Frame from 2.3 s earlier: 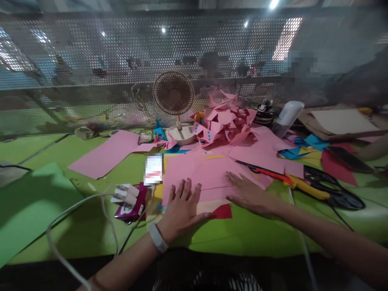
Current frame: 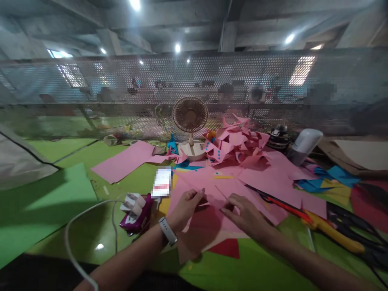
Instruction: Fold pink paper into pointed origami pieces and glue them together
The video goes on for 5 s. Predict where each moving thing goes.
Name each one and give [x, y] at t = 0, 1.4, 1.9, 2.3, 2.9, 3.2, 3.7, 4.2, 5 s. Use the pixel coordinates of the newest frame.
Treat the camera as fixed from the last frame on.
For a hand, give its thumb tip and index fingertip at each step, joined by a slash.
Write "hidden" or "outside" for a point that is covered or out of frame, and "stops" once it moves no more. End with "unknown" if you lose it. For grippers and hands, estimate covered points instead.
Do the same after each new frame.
folded pink paper triangle: [210, 199] [221, 209] [220, 199] [219, 199] [217, 191] stops
left hand: [206, 189]/[208, 199] [217, 204]/[219, 202] [229, 223]/[236, 219] [227, 219]/[233, 219] [217, 201]/[219, 201] [210, 194]/[214, 195] [208, 194]/[211, 194] [207, 193]/[210, 198] [208, 192]/[210, 190]
right hand: [223, 209]/[226, 213] [230, 222]/[219, 221] [227, 208]/[227, 204] [225, 209]/[225, 203] [230, 197]/[230, 201] [230, 200]/[236, 209] [230, 200]/[235, 207] [231, 198]/[235, 204] [233, 191]/[233, 196]

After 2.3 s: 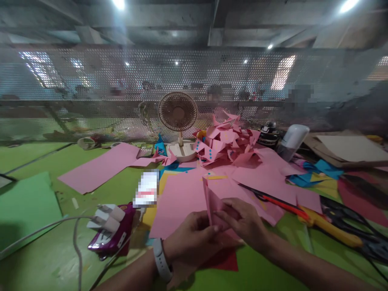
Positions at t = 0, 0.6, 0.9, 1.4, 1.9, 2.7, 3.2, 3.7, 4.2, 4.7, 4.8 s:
folded pink paper triangle: [212, 204] [209, 195] [212, 195] [211, 196] [211, 199] stops
left hand: [223, 228]/[230, 226] [210, 207]/[212, 206] [201, 199]/[206, 199] [199, 199]/[203, 199] [198, 198]/[202, 204] [199, 197]/[202, 194] [202, 198]/[202, 196] stops
right hand: [219, 215]/[219, 208] [224, 201]/[224, 205] [225, 204]/[231, 214] [225, 204]/[231, 211] [225, 201]/[230, 208] [227, 193]/[227, 198] [228, 192]/[225, 196] [227, 193]/[225, 198] stops

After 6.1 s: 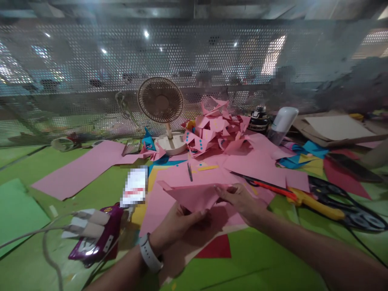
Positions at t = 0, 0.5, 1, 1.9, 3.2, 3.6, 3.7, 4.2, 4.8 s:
folded pink paper triangle: [194, 196] [192, 192] [192, 193] [192, 193] [195, 195] [186, 191] [169, 176] stops
left hand: [208, 211]/[209, 215] [207, 207]/[208, 207] [205, 209]/[205, 213] [205, 211]/[206, 215] [189, 193]/[195, 199] [181, 187]/[184, 191] [169, 181]/[170, 179] unknown
right hand: [216, 190]/[212, 198] [210, 203]/[208, 205] [229, 169]/[225, 170] [217, 187]/[219, 196] [215, 183]/[217, 193] [214, 177]/[214, 189] [220, 168]/[216, 176] [240, 157]/[238, 162] [279, 189]/[264, 172]

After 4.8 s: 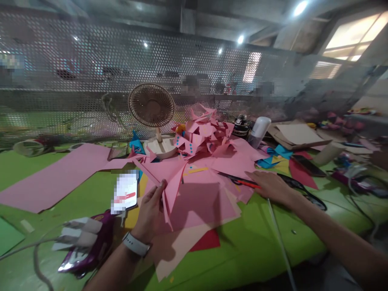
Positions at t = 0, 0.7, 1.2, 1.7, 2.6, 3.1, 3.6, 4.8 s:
folded pink paper triangle: [168, 179] [173, 184] [177, 188] [179, 187] [175, 190] [173, 191] stops
small black scissors: [232, 178] [232, 178] [222, 182] [220, 182] [219, 188] [216, 197] stops
orange-red cutting tool: [250, 184] [246, 168] hidden hidden [264, 179] stops
right hand: [258, 187]/[246, 173] [247, 173]/[242, 165] [232, 189]/[229, 189] [226, 187]/[231, 186] [225, 199]/[224, 196] [226, 209]/[225, 204] [227, 209]/[226, 205] [227, 204]/[226, 204]

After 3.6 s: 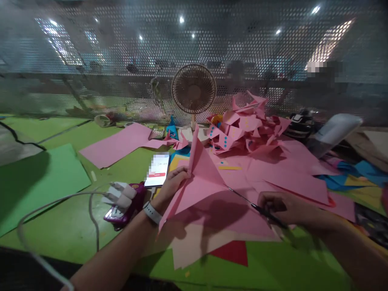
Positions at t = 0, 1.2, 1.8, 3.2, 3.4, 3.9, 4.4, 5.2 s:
folded pink paper triangle: [200, 179] [200, 183] [198, 182] [199, 183] [200, 182] [202, 180] [207, 178] [210, 182]
right hand: [263, 222]/[261, 216] [265, 216]/[262, 215] [266, 217]/[262, 215] [265, 216]/[262, 215] [266, 217]/[264, 215] [262, 208]/[264, 210] [259, 213]/[259, 212] [257, 215]/[258, 214]

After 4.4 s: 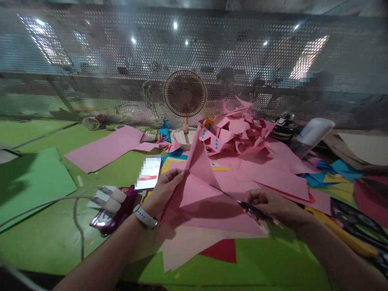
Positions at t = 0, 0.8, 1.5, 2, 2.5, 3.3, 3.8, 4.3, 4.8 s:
folded pink paper triangle: [198, 179] [200, 183] [203, 184] [206, 187] [207, 188] [209, 191] stops
small black scissors: [240, 203] [240, 205] [238, 206] [236, 206] [234, 207] [233, 208] [231, 208] stops
left hand: [187, 173]/[186, 177] [190, 177]/[189, 181] [193, 179]/[191, 183] [195, 181]/[193, 187] [197, 183]/[194, 189] [197, 184]/[198, 191] stops
right hand: [247, 211]/[247, 211] [245, 214]/[247, 213] [243, 215]/[247, 215] [242, 216]/[245, 216] [239, 216]/[242, 217] [237, 217]/[240, 217] [234, 215]/[238, 216] stops

